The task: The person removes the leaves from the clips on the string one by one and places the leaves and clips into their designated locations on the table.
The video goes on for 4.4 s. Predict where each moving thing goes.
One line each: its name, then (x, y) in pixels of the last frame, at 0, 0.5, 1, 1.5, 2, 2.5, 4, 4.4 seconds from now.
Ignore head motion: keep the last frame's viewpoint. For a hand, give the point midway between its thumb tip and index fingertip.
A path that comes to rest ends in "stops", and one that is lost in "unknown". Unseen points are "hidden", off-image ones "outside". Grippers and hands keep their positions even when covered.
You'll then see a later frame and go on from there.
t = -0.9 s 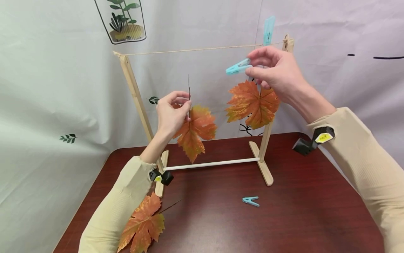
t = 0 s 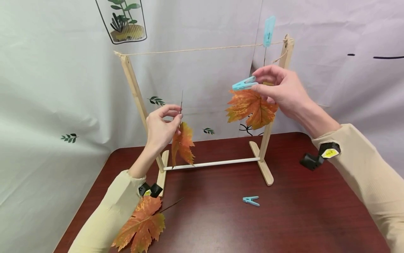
orange maple leaf: (182, 143) (175, 151) (166, 160) (160, 168) (156, 175) (152, 183) (140, 203) (136, 210)
light blue clothespin: (244, 84) (248, 94) (252, 101) (257, 106) (259, 117) (260, 127) (265, 151) (265, 158)
left hand: (177, 113) (171, 122) (164, 130) (161, 138) (157, 144) (154, 149) (149, 166) (148, 171)
right hand: (250, 81) (253, 91) (257, 99) (263, 105) (265, 117) (265, 128) (270, 153) (270, 160)

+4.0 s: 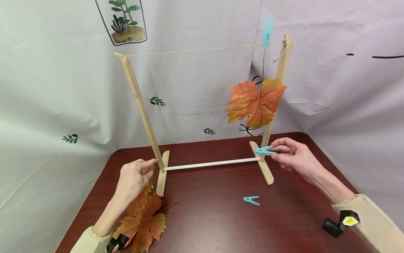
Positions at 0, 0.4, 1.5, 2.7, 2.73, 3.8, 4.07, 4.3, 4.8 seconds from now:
orange maple leaf: (140, 203) (136, 210) (132, 222) (131, 224) stops
light blue clothespin: (265, 151) (265, 157) (267, 172) (265, 180) (265, 180) (264, 188) stops
left hand: (149, 166) (148, 171) (148, 182) (150, 189) (150, 190) (155, 198) (157, 200) stops
right hand: (269, 153) (269, 160) (271, 176) (269, 183) (269, 183) (268, 191) stops

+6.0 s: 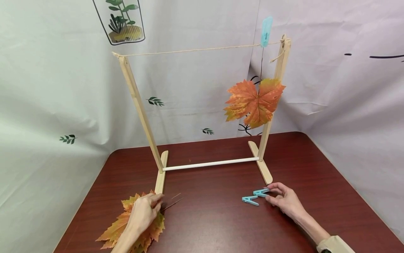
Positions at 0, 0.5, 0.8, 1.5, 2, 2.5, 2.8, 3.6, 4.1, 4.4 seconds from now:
left hand: (157, 203) (161, 192) (173, 171) (203, 118) (226, 91) (237, 78) (244, 73) (254, 67) (258, 68) (257, 69)
right hand: (264, 195) (267, 187) (272, 165) (282, 108) (290, 61) (293, 37) (290, 29) (276, 21) (271, 19) (268, 18)

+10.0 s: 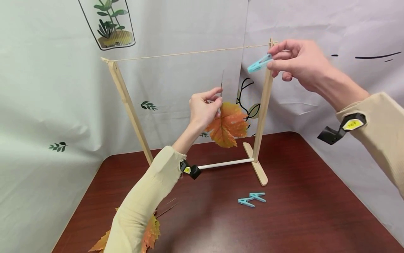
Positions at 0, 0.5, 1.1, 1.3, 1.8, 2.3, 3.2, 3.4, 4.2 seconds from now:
orange maple leaf: (227, 124) (216, 134) (204, 144) (201, 146) (195, 152) (189, 158) (177, 169) (174, 173) (165, 182)
light blue clothespin: (260, 63) (262, 75) (262, 90) (262, 93) (262, 100) (261, 109) (263, 119) (262, 123) (263, 133)
left hand: (219, 92) (209, 101) (199, 110) (198, 113) (194, 119) (189, 126) (178, 138) (176, 142) (169, 151)
right hand: (265, 59) (267, 71) (267, 87) (267, 90) (266, 97) (266, 107) (268, 118) (268, 122) (268, 134)

